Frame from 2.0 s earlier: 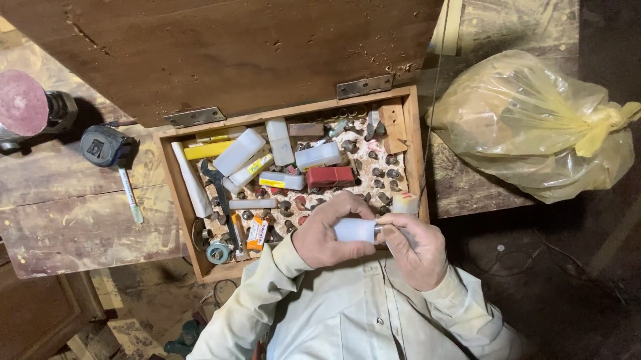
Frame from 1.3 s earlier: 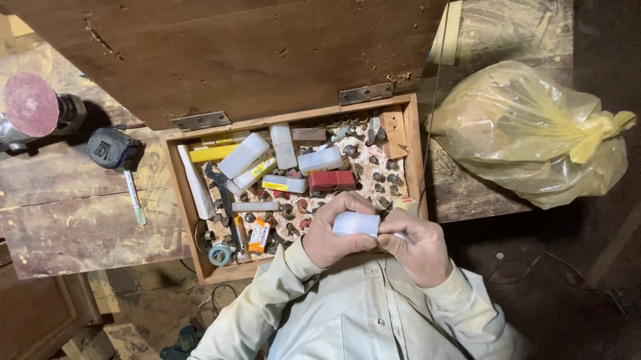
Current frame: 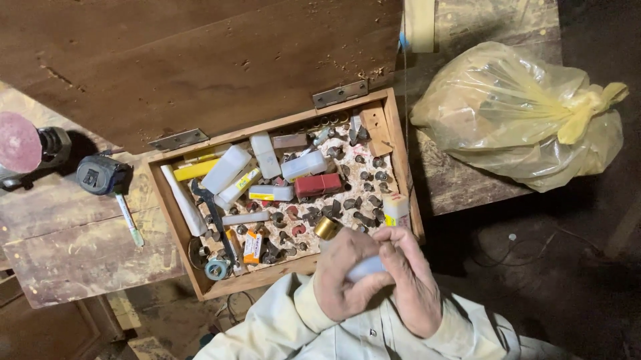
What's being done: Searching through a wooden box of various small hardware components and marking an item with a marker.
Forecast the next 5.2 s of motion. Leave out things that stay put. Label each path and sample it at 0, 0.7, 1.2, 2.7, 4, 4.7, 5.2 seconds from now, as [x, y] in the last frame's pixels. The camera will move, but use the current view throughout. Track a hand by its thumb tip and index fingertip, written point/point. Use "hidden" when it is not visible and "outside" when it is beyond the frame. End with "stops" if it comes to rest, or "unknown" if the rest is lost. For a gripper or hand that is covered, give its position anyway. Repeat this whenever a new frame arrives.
translucent white plastic bit case: [367, 268] [371, 268] [361, 253] outside [244, 309] [309, 274] [321, 271]
left hand: [388, 280]/[385, 255] [388, 267]/[380, 247] [370, 237]/[368, 237] outside [237, 327]/[224, 298] [198, 280]/[198, 276] [144, 242]/[141, 241]
right hand: [387, 247]/[375, 242] [387, 243]/[376, 242] [382, 243]/[364, 225] outside [249, 325]/[251, 290] [299, 288]/[316, 254] [306, 278]/[316, 254]

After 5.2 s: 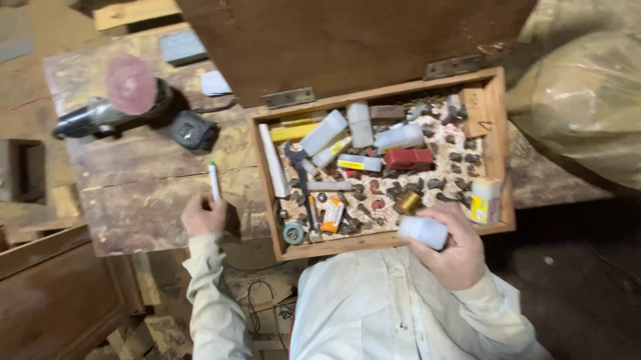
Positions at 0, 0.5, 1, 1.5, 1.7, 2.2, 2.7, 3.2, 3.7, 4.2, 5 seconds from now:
translucent white plastic bit case: [423, 232] [379, 266] [414, 257] [436, 242] [401, 248] [353, 211] [364, 225] [360, 223] [366, 219] [360, 215] [360, 218]
white marker with green end: [214, 184] [386, 228] [433, 219] [486, 218] [436, 231] [457, 223] [448, 214] [420, 239] [422, 239] [412, 228] [405, 226]
left hand: [216, 202]/[213, 201] [356, 250]/[365, 234] [381, 254]/[379, 277] [380, 245]/[389, 233] [403, 253]/[397, 223] [373, 236]/[364, 217] [375, 230]/[370, 208] [368, 223]/[362, 201] [355, 219]/[359, 195] [368, 220]/[363, 198] [369, 219]/[362, 198]
right hand: [404, 239]/[419, 215] [367, 286]/[364, 250] [429, 234]/[416, 229] [429, 242]/[435, 220] [380, 259]/[396, 225] [433, 212]/[485, 158] [441, 199]/[413, 193] [378, 234]/[378, 231] [387, 238]/[387, 234] [374, 229]/[382, 219] [368, 225]/[375, 217]

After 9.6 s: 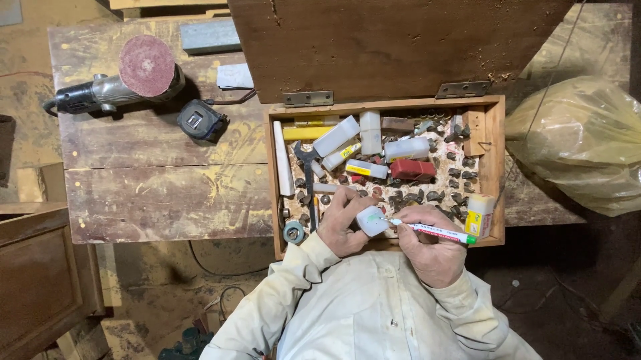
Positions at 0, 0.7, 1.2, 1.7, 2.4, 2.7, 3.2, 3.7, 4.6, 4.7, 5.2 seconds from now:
translucent white plastic bit case: [373, 221] [372, 220] [371, 220] [372, 220] [371, 221] [371, 221] [372, 222] [372, 221] [373, 221] [374, 222] [403, 230]
white marker with green end: [433, 230] [424, 239] [425, 241] [428, 239] [431, 238] [431, 238] [432, 237] [429, 239] [439, 234] [448, 230] [491, 248]
left hand: [379, 224]/[375, 201] [377, 224]/[375, 201] [378, 223]/[375, 202] [379, 224]/[375, 201] [378, 224]/[376, 201] [378, 224]/[376, 201] [379, 224]/[375, 201] [378, 224]/[376, 202] [379, 225]/[378, 202] [380, 226]/[379, 202] [404, 237]/[409, 211]
right hand: [398, 223]/[404, 221] [386, 232]/[392, 230] [387, 232]/[394, 232] [391, 229]/[397, 229] [392, 229]/[398, 229] [392, 227]/[400, 227] [394, 227]/[401, 227] [393, 232]/[398, 230] [408, 226]/[409, 222] [420, 220]/[419, 216] [474, 236]/[469, 217]

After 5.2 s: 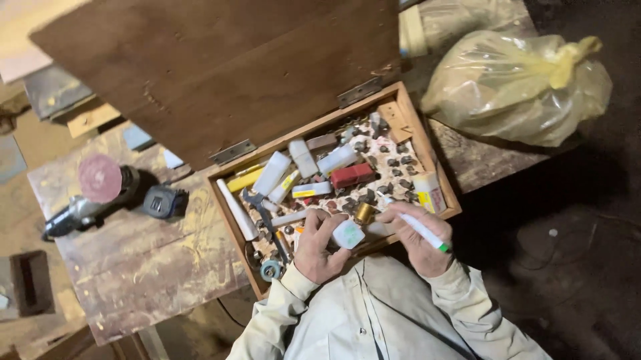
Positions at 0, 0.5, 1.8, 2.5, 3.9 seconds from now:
translucent white plastic bit case: [348, 235] [386, 201] [387, 171] stops
white marker with green end: [417, 225] [464, 225] [446, 269] [430, 296] [292, 270]
left hand: [350, 240]/[346, 216] [382, 219]/[379, 188] [399, 270]/[412, 231] [379, 308]/[398, 277] [254, 286]/[256, 267]
right hand: [398, 219]/[389, 204] [452, 217]/[438, 200] [439, 261]/[416, 267] [410, 307]/[399, 298] [383, 255]/[386, 249]

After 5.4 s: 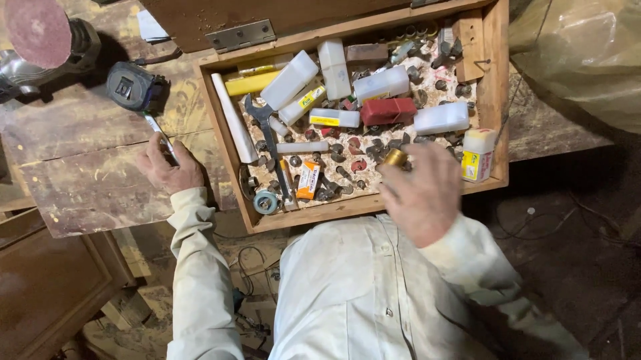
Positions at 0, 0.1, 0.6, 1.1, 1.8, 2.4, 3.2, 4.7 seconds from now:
white marker with green end: [160, 137] [159, 136] [160, 137] [160, 137] [160, 139] [160, 137] [163, 137] [184, 132]
red plastic bit case: [388, 111] [388, 111] [387, 108] [390, 106] [383, 112] [383, 112] [383, 112] [486, 81]
red router bit with steel shank: [355, 145] [355, 145] [355, 145] [357, 168] [379, 194] [379, 177] [356, 168] hidden
left hand: [174, 141]/[157, 135] [173, 141]/[156, 134] [175, 140]/[158, 134] [174, 140]/[158, 133] [175, 141]/[158, 134] [175, 141]/[158, 134] [177, 140]/[159, 133] [342, 132]/[341, 109]
right hand: [382, 181]/[386, 169] [368, 174]/[368, 172] [358, 164]/[365, 163] [358, 168]/[362, 159] [385, 195]/[392, 176] [376, 183]/[378, 168] [355, 173]/[359, 170] [461, 103]/[484, 77]

